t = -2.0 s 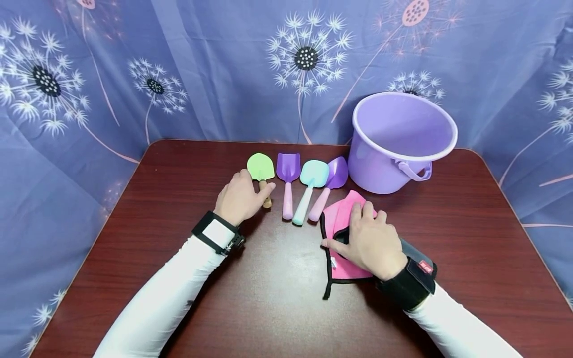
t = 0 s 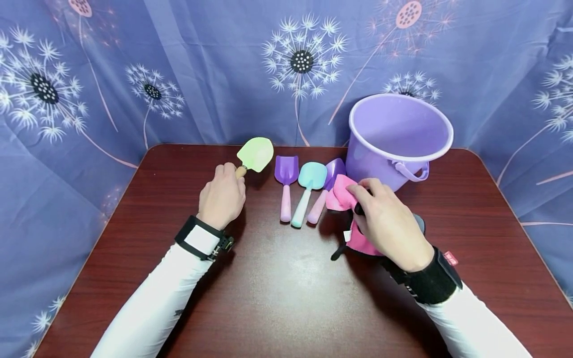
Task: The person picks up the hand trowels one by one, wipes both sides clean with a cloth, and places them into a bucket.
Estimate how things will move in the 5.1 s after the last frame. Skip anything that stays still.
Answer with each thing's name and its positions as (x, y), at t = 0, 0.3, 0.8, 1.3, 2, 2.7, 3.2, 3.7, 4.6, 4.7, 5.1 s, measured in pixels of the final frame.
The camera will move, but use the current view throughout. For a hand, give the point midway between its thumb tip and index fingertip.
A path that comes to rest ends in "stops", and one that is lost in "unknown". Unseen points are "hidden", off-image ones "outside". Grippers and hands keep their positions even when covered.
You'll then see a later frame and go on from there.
green trowel with wooden handle: (249, 163) (258, 155) (277, 156) (294, 170) (304, 180) (303, 176) (303, 177) (303, 177) (301, 174) stops
pink and gray cloth with black trim: (355, 216) (349, 200) (343, 194) (327, 193) (332, 190) (351, 179) (339, 185) (323, 196) (325, 198) (327, 196) (340, 189)
left hand: (241, 178) (247, 170) (260, 168) (277, 182) (290, 195) (285, 189) (287, 191) (288, 191) (285, 189) stops
right hand: (357, 201) (350, 192) (348, 185) (331, 194) (335, 190) (355, 175) (342, 185) (327, 200) (330, 200) (334, 198) (344, 189)

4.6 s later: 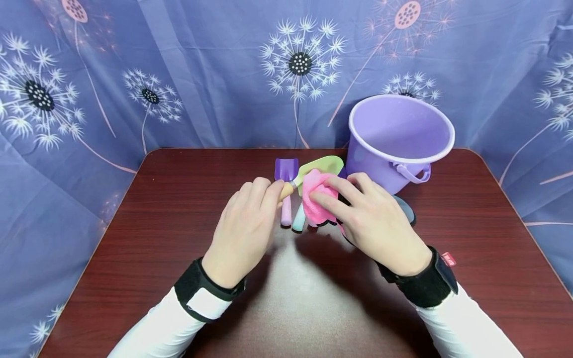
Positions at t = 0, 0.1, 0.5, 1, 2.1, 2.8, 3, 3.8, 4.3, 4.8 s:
pink and gray cloth with black trim: (325, 202) (328, 200) (341, 193) (350, 185) (322, 202) (315, 211) (319, 209) (340, 191) (347, 186) (330, 199)
right hand: (331, 204) (334, 202) (344, 193) (354, 182) (327, 207) (319, 213) (323, 211) (343, 191) (350, 185) (335, 200)

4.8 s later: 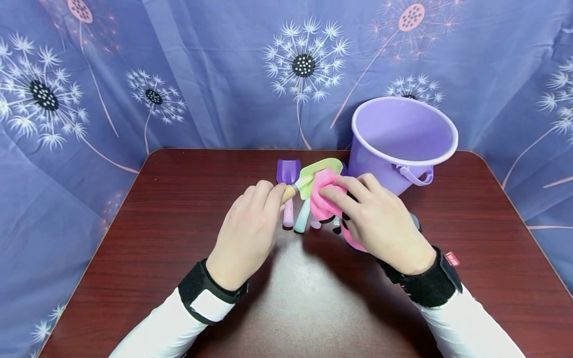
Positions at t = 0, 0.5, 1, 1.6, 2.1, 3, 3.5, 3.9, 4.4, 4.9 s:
green trowel with wooden handle: (304, 182) (305, 183) (306, 185) (309, 187) (305, 185) (301, 182) (303, 181) (296, 175) (285, 167) (280, 167)
pink and gray cloth with black trim: (334, 202) (326, 213) (324, 214) (332, 204) (346, 193) (349, 188) (335, 199) (324, 212) (330, 211) (330, 212)
left hand: (287, 196) (290, 198) (288, 200) (290, 199) (290, 197) (287, 195) (287, 194) (278, 190) (269, 182) (268, 184)
right hand: (339, 203) (329, 215) (327, 215) (336, 202) (350, 186) (354, 183) (339, 197) (328, 211) (338, 209) (337, 209)

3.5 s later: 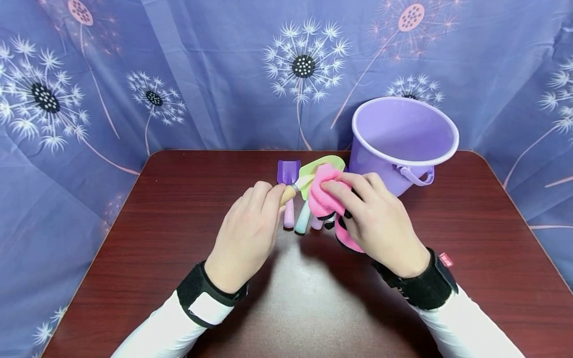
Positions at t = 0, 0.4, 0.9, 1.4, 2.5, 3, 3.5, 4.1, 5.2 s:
green trowel with wooden handle: (304, 182) (296, 176) (285, 168) (280, 168) (303, 192) (304, 195) (306, 195) (304, 190) (303, 189)
pink and gray cloth with black trim: (335, 200) (324, 213) (331, 212) (331, 213) (323, 211) (331, 206) (346, 192) (355, 184) (331, 204)
left hand: (287, 195) (278, 191) (269, 183) (269, 185) (289, 204) stops
right hand: (340, 198) (329, 212) (338, 210) (337, 209) (327, 210) (337, 200) (352, 182) (362, 174) (335, 203)

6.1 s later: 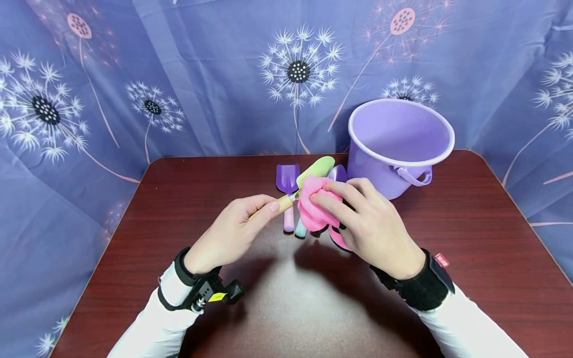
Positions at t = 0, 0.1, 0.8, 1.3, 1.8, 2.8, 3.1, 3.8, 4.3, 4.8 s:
pink and gray cloth with black trim: (325, 209) (328, 207) (348, 187) (345, 189) (333, 200) (314, 221) (317, 220) (335, 207) (349, 195) (350, 191)
right hand: (329, 208) (334, 203) (354, 178) (351, 182) (336, 195) (318, 219) (321, 217) (339, 195) (353, 180) (357, 177)

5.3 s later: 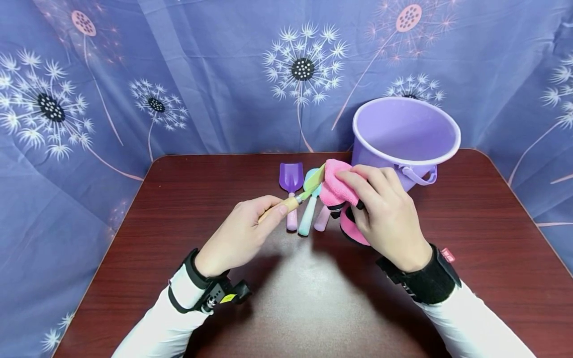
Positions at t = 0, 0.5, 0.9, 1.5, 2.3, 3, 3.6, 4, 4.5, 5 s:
pink and gray cloth with black trim: (346, 194) (332, 205) (324, 212) (320, 217) (336, 199) (351, 188) (349, 190) (342, 195) (327, 208) (318, 220)
right hand: (352, 184) (337, 200) (328, 211) (320, 217) (340, 198) (356, 182) (353, 186) (346, 192) (331, 207) (322, 219)

